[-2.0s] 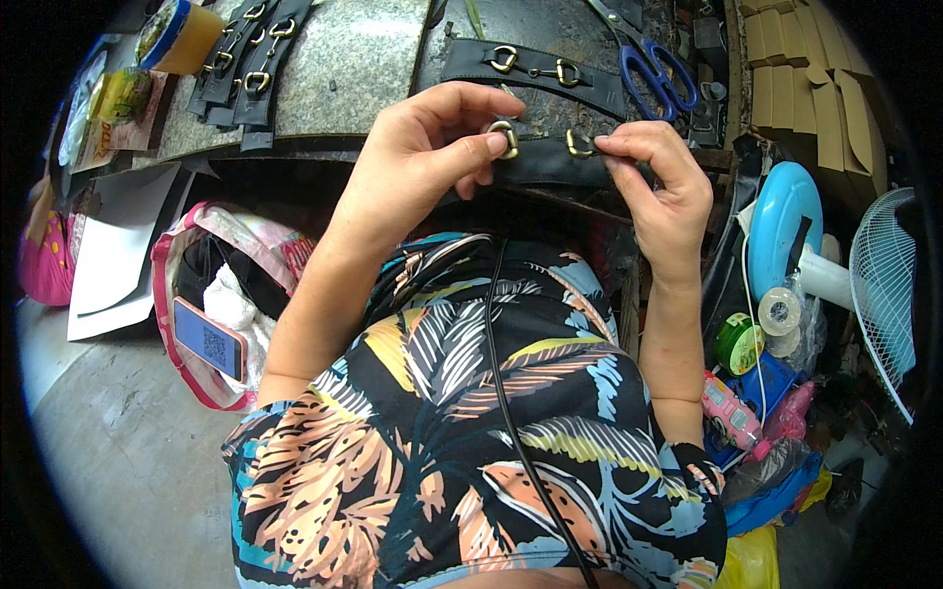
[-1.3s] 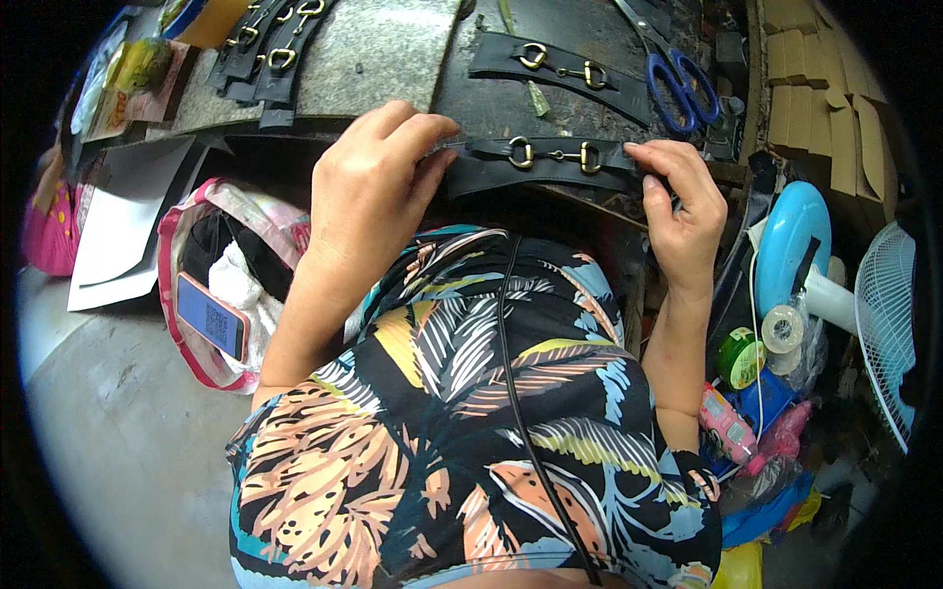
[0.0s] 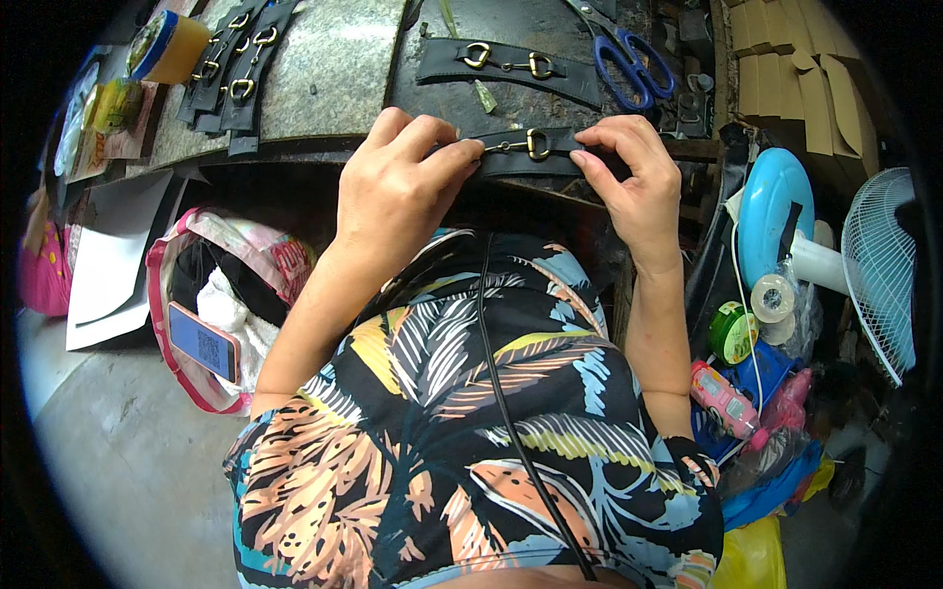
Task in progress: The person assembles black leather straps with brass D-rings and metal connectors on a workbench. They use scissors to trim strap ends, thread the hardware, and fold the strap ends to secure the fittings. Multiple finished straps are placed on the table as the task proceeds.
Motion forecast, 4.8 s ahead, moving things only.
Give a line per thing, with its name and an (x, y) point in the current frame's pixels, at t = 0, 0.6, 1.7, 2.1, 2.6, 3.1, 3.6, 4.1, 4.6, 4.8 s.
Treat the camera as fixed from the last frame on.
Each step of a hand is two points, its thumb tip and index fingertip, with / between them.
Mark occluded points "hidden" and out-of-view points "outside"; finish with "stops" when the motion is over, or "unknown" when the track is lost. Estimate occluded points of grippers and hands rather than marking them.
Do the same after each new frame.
wide black leather strap: (508, 156) (536, 163) stops
brass horsebit D-ring connector: (507, 146) hidden (538, 150) (535, 148) (532, 146) (537, 147) (543, 148) (538, 134) (543, 136) (546, 136)
thin black leather strip: (563, 141) (569, 134) (567, 138) (566, 144) (561, 140) (555, 136) (573, 132) (559, 127) (626, 136) (607, 134)
left hand: (462, 168)/(477, 144) (549, 139)/(551, 123) (536, 138)/(560, 105) (537, 140)/(558, 116) (528, 137)/(546, 107) (543, 150)/(560, 128) (544, 139)/(545, 130) (537, 139)/(545, 113) (536, 135)/(544, 106) (538, 136)/(547, 104)
right hand: (578, 154)/(586, 137) (583, 133)/(573, 124) (591, 134)/(578, 132) (587, 147)/(578, 144) (583, 135)/(575, 135) (571, 133)/(563, 130) (587, 126)/(596, 116) (546, 146)/(561, 126) (633, 135)/(641, 131) (620, 127)/(623, 118)

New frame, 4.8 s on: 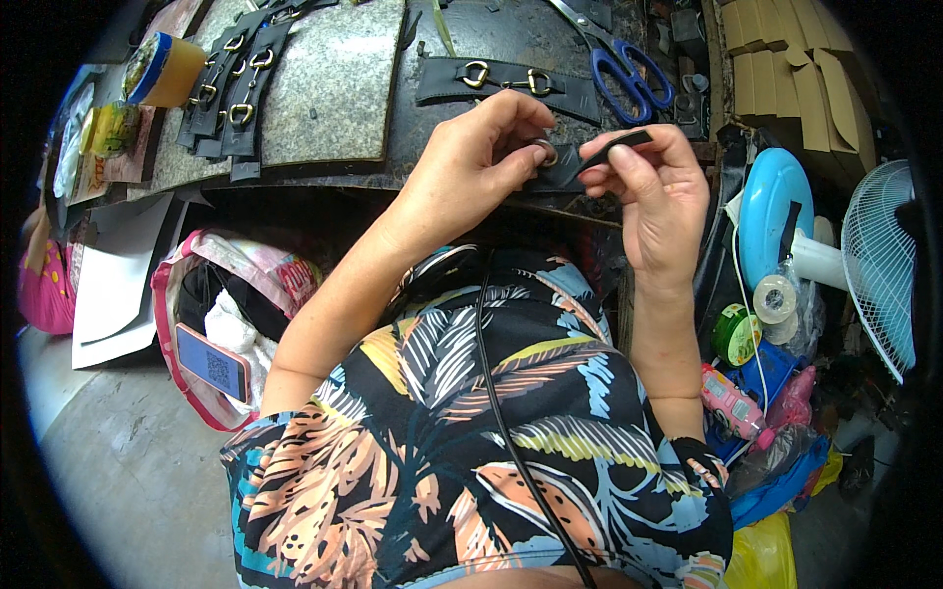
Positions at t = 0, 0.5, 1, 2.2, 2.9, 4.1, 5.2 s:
brass horsebit D-ring connector: (547, 153) (546, 154) (545, 153) (550, 151) (549, 152) (549, 157) (524, 161)
thin black leather strip: (607, 150) (577, 142) (567, 137) (558, 158) (555, 157) (584, 147) (558, 153)
right hand: (620, 143)/(623, 133) (581, 140)/(600, 118) (555, 163)/(566, 140) (562, 156)/(565, 145) (557, 161)/(556, 146) (605, 134)/(612, 120) (560, 174)/(572, 166)

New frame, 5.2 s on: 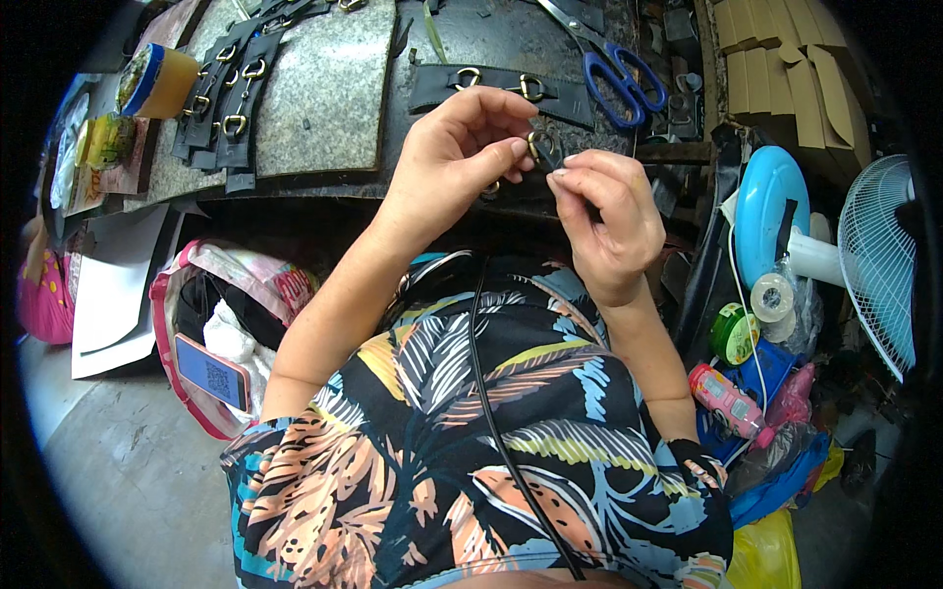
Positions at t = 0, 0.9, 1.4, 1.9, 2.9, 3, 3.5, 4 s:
wide black leather strap: (516, 191) (516, 191) (516, 191) (516, 191) (516, 191) (516, 191) (485, 179) (531, 169)
brass horsebit D-ring connector: (516, 162) (537, 143) (510, 133) (518, 138) (508, 173) stops
thin black leather strip: (550, 153) (566, 94) (547, 91) (587, 122) (577, 119) (577, 127) (572, 135) (577, 140)
left hand: (522, 143)/(531, 110) (535, 154)/(536, 122) (514, 120)/(509, 93) (519, 127)/(509, 92) (418, 119)/(433, 98) (422, 155)/(431, 133) (438, 186)/(437, 166) (513, 190)/(536, 160)
right hand: (552, 174)/(564, 166) (587, 97)/(584, 73) (566, 94)/(561, 86) (600, 117)/(608, 105) (592, 146)/(588, 108) (588, 145)/(581, 113) (578, 158)/(568, 119) (597, 174)/(576, 158)

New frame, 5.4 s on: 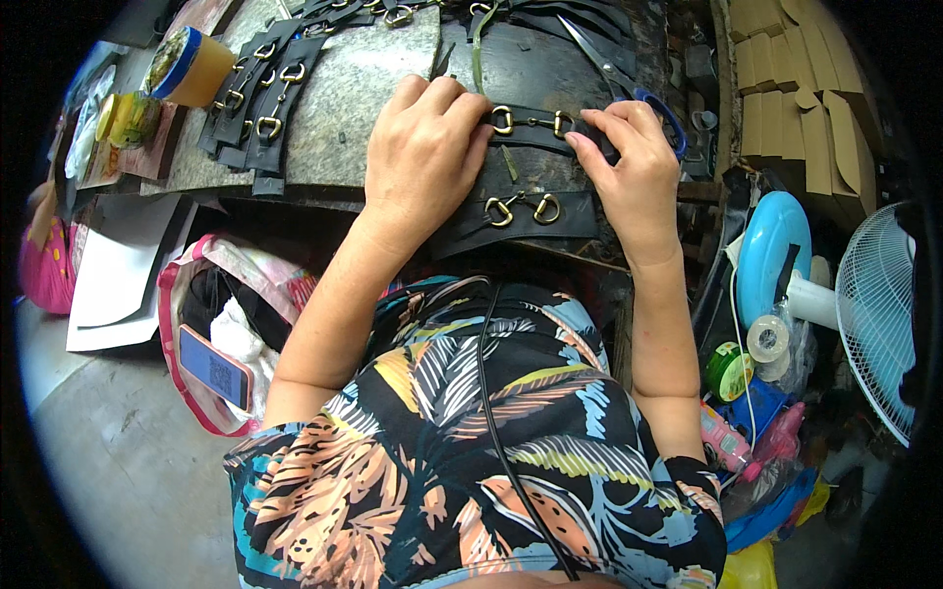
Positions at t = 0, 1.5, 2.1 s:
left hand: (483, 129)/(481, 112) (477, 234)/(471, 190) (469, 217)/(470, 197)
right hand: (570, 138)/(586, 119) (606, 201)/(593, 183) (547, 222)/(560, 186)

